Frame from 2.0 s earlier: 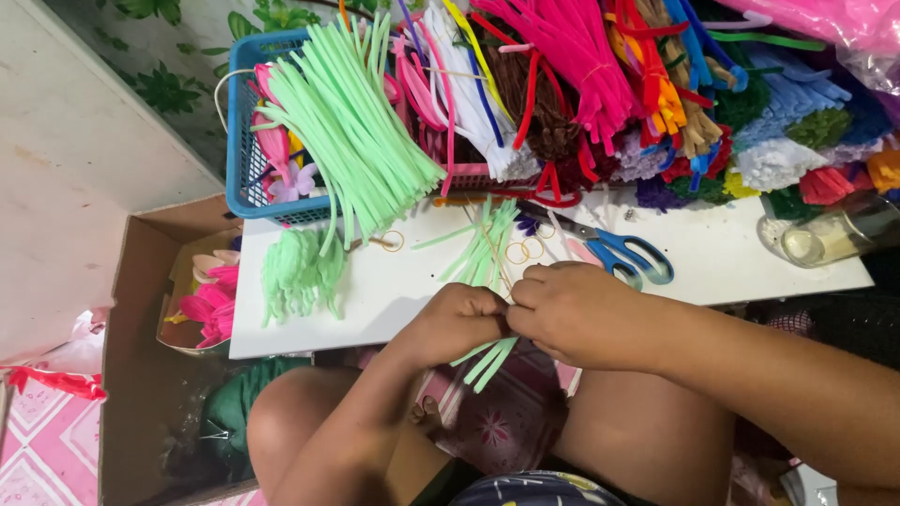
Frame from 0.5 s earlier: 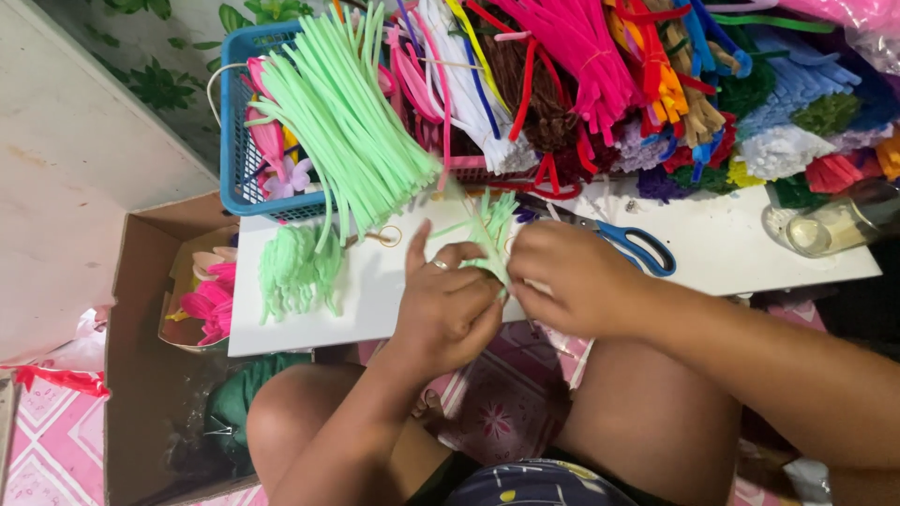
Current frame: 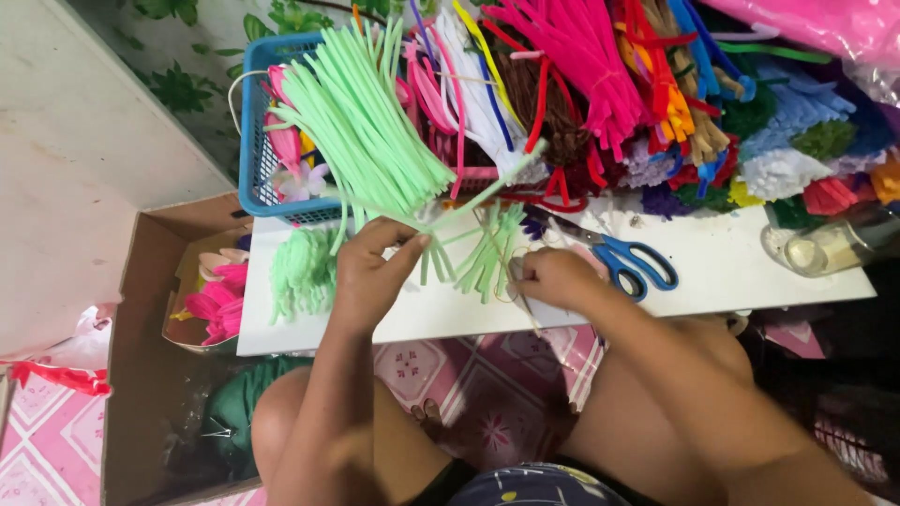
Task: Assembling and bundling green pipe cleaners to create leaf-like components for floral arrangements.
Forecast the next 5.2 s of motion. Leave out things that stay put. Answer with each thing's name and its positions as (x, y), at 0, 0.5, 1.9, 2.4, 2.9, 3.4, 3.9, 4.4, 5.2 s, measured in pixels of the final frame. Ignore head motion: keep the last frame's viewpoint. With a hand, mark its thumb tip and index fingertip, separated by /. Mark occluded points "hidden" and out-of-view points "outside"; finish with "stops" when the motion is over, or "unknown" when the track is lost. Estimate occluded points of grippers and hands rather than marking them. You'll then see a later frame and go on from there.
green pipe cleaner leaf bundle: (430, 242) (453, 251) (495, 283) (494, 272) (498, 315) (496, 312) (498, 300) (488, 289) (488, 316)
thin wooden skewer: (512, 277) (619, 259) (476, 273) (473, 267) (506, 294) (509, 293) (498, 276) (483, 270) (494, 298)
left hand: (424, 241)/(422, 243) (444, 248)/(442, 252) (484, 280)/(483, 279) (481, 266)/(483, 279) (497, 301)/(489, 298) (480, 282)/(476, 288) (481, 271)/(478, 282) (469, 266)/(470, 278) (480, 294)/(472, 300)
right hand: (521, 287)/(529, 282) (665, 295)/(652, 271) (515, 262)/(507, 255) (517, 272)/(507, 267) (530, 273)/(538, 269) (521, 274)/(519, 273) (518, 292)/(512, 295) (523, 300)/(514, 301) (530, 265)/(532, 263)

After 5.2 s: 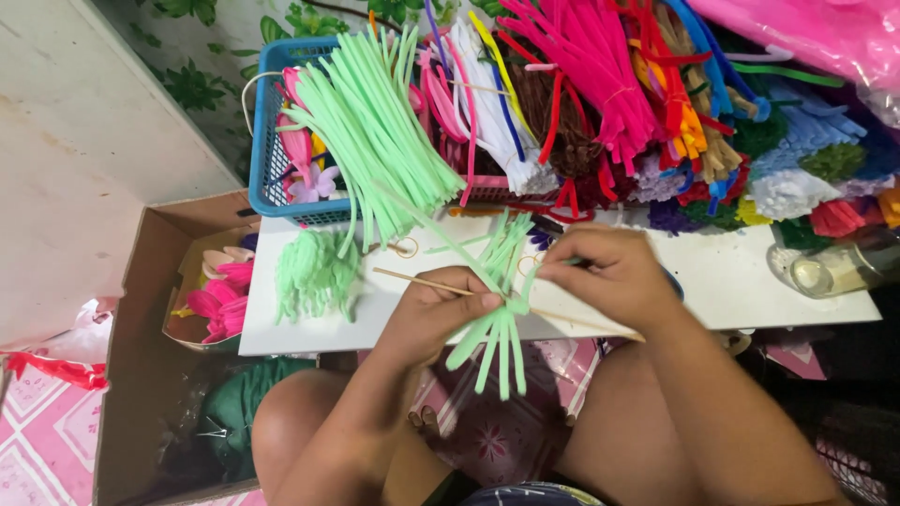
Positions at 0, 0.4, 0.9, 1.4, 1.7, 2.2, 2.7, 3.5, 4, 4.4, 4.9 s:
green pipe cleaner leaf bundle: (502, 323) (513, 318) (514, 309) (512, 299) (505, 299) (513, 320) (520, 283) (523, 289) (536, 301) (552, 341) (548, 310)
thin wooden skewer: (509, 305) (519, 295) (516, 287) (507, 275) (497, 278) (522, 299) (526, 264) (519, 259) (531, 282) (532, 318) (537, 285)
left hand: (495, 300)/(486, 306) (500, 288)/(497, 296) (500, 281)/(498, 290) (490, 271)/(492, 285) (495, 280)/(493, 287) (506, 297)/(498, 301) (499, 297)/(480, 271) (505, 279)/(512, 278) (513, 294)/(522, 295) (515, 312)/(513, 311) (519, 295)/(531, 290)
right hand: (548, 274)/(549, 272) (537, 286)/(535, 293) (545, 298)/(539, 301) (536, 287)/(538, 297) (553, 284)/(557, 290) (560, 291)/(562, 293) (533, 266)/(519, 260) (530, 259)/(527, 268) (543, 273)/(548, 282) (552, 308)/(550, 320) (561, 280)/(554, 292)

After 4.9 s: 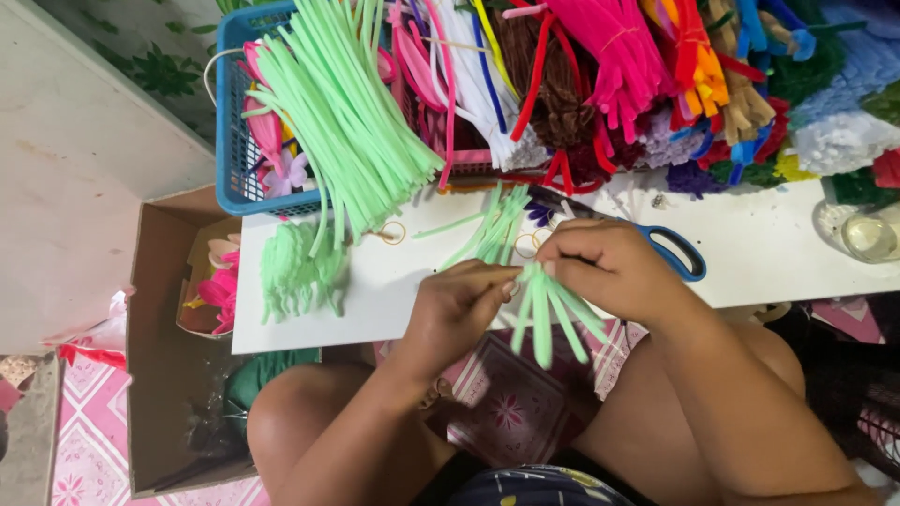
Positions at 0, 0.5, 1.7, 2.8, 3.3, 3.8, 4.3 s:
green pipe cleaner leaf bundle: (543, 301) (542, 284) (535, 277) (537, 288) (547, 310) (516, 269) (512, 311)
thin wooden skewer: (529, 273) (532, 258) (531, 248) (527, 265) (533, 281) (511, 244) (516, 275)
left hand: (509, 286)/(522, 279) (504, 293)/(518, 281) (497, 284)/(509, 280) (507, 281)/(507, 286) (505, 286)/(502, 301) (487, 260)/(492, 259) (494, 281)/(494, 277)
right hand: (556, 265)/(549, 279) (552, 255)/(556, 264) (551, 246)/(541, 248) (550, 262)/(561, 268) (552, 275)/(549, 286) (535, 247)/(528, 243) (533, 271)/(524, 283)

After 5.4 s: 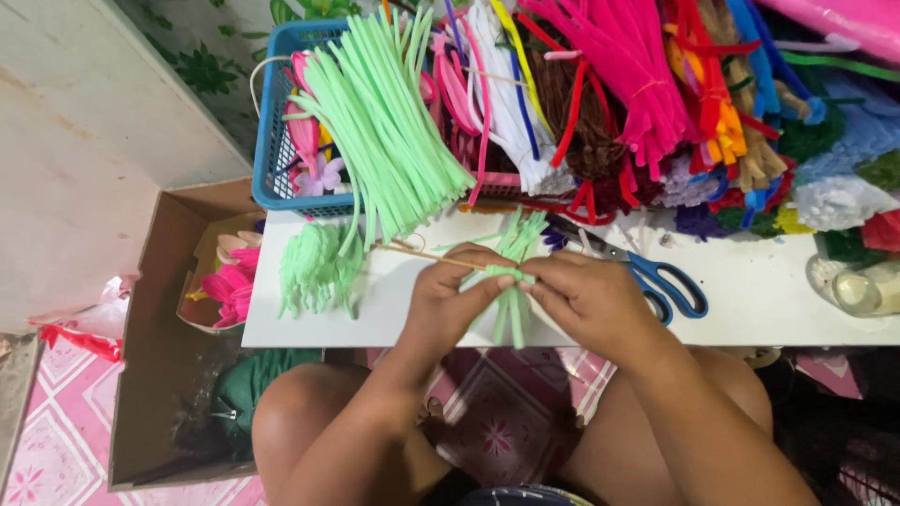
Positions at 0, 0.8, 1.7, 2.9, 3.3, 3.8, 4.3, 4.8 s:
green pipe cleaner leaf bundle: (509, 292) (507, 279) (486, 283) (607, 260) (542, 292) (518, 274) (525, 292) (530, 287)
thin wooden skewer: (512, 273) (543, 267) stops
left hand: (511, 285)/(509, 269) (496, 269)/(494, 251) (462, 271)/(465, 264) (491, 280)/(484, 294) (502, 299)/(505, 290) (499, 294)/(484, 302) (516, 298)/(497, 311) (508, 305)/(501, 298)
right hand: (535, 284)/(515, 271) (516, 301)/(519, 284) (556, 278)/(557, 284) (637, 232)/(635, 233) (548, 281)/(552, 284) (539, 281)/(530, 283) (507, 335)/(492, 322) (498, 317)/(477, 307)

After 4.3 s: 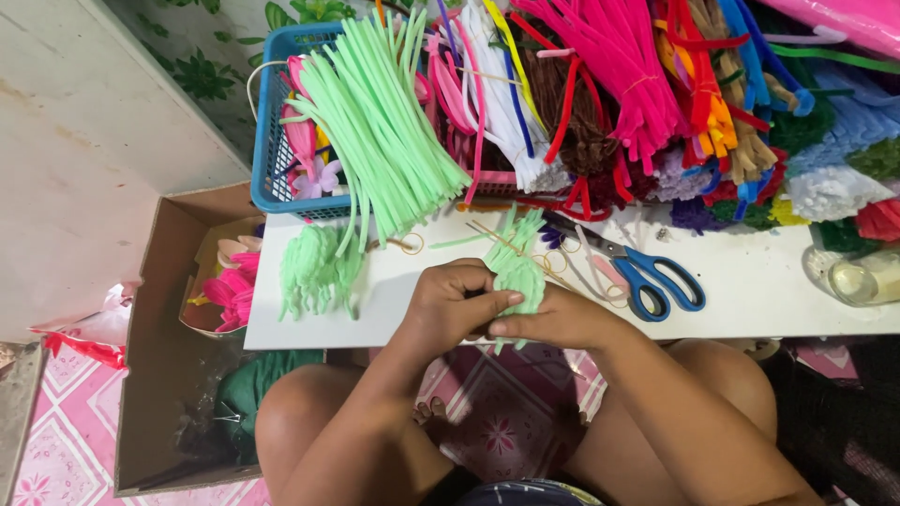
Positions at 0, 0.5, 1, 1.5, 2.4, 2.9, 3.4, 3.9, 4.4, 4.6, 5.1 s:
green pipe cleaner leaf bundle: (520, 291) (525, 286) (526, 296) (516, 302) (514, 338) (514, 357) (510, 361) (505, 354) (502, 342) (500, 342) (531, 352)
left hand: (512, 297)/(493, 311) (503, 304)/(496, 297) (508, 314)/(497, 315) (540, 315)/(539, 336) (500, 322)/(499, 326) (556, 344)/(554, 348) (555, 358)/(545, 368) (531, 332)/(521, 344) (527, 314)/(529, 323) (533, 315)/(537, 321) (540, 343)/(519, 346)
right hand: (504, 334)/(489, 321) (494, 316)/(473, 306) (501, 332)/(493, 332) (498, 342)/(484, 362) (543, 316)/(555, 320) (556, 330)/(520, 307) (554, 331)/(542, 315) (545, 322)/(556, 320) (548, 313)/(549, 296) (557, 291)/(556, 283) (520, 315)/(521, 313)

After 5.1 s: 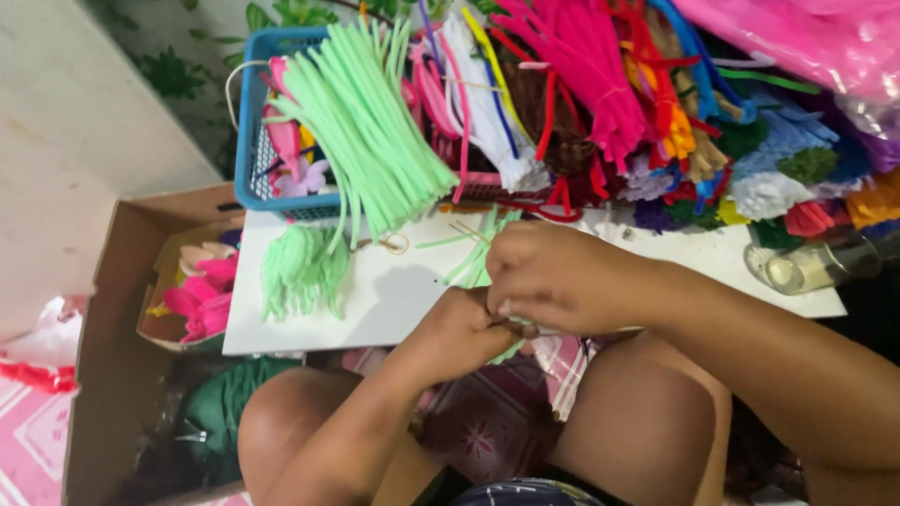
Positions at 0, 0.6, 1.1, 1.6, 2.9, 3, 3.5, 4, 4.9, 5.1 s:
green pipe cleaner leaf bundle: (509, 344) (515, 301) (519, 306) (522, 330) (496, 284) (497, 295) (487, 312) (493, 340) (291, 257) (297, 257)
left hand: (515, 338)/(495, 342) (509, 310)/(495, 336) (507, 326)/(507, 329) (511, 338)/(502, 347) (500, 300)/(498, 297) (497, 304)/(497, 302) (497, 301)/(491, 314) (510, 329)/(497, 338) (276, 264)/(263, 248) (289, 261)/(273, 248)
right hand: (501, 306)/(500, 306) (545, 336)/(544, 325) (528, 294)/(532, 295) (518, 316)/(526, 312) (505, 334)/(517, 331) (529, 302)/(533, 297) (500, 279)/(493, 273) (513, 309)/(501, 303) (516, 277)/(498, 268) (509, 278)/(491, 270)

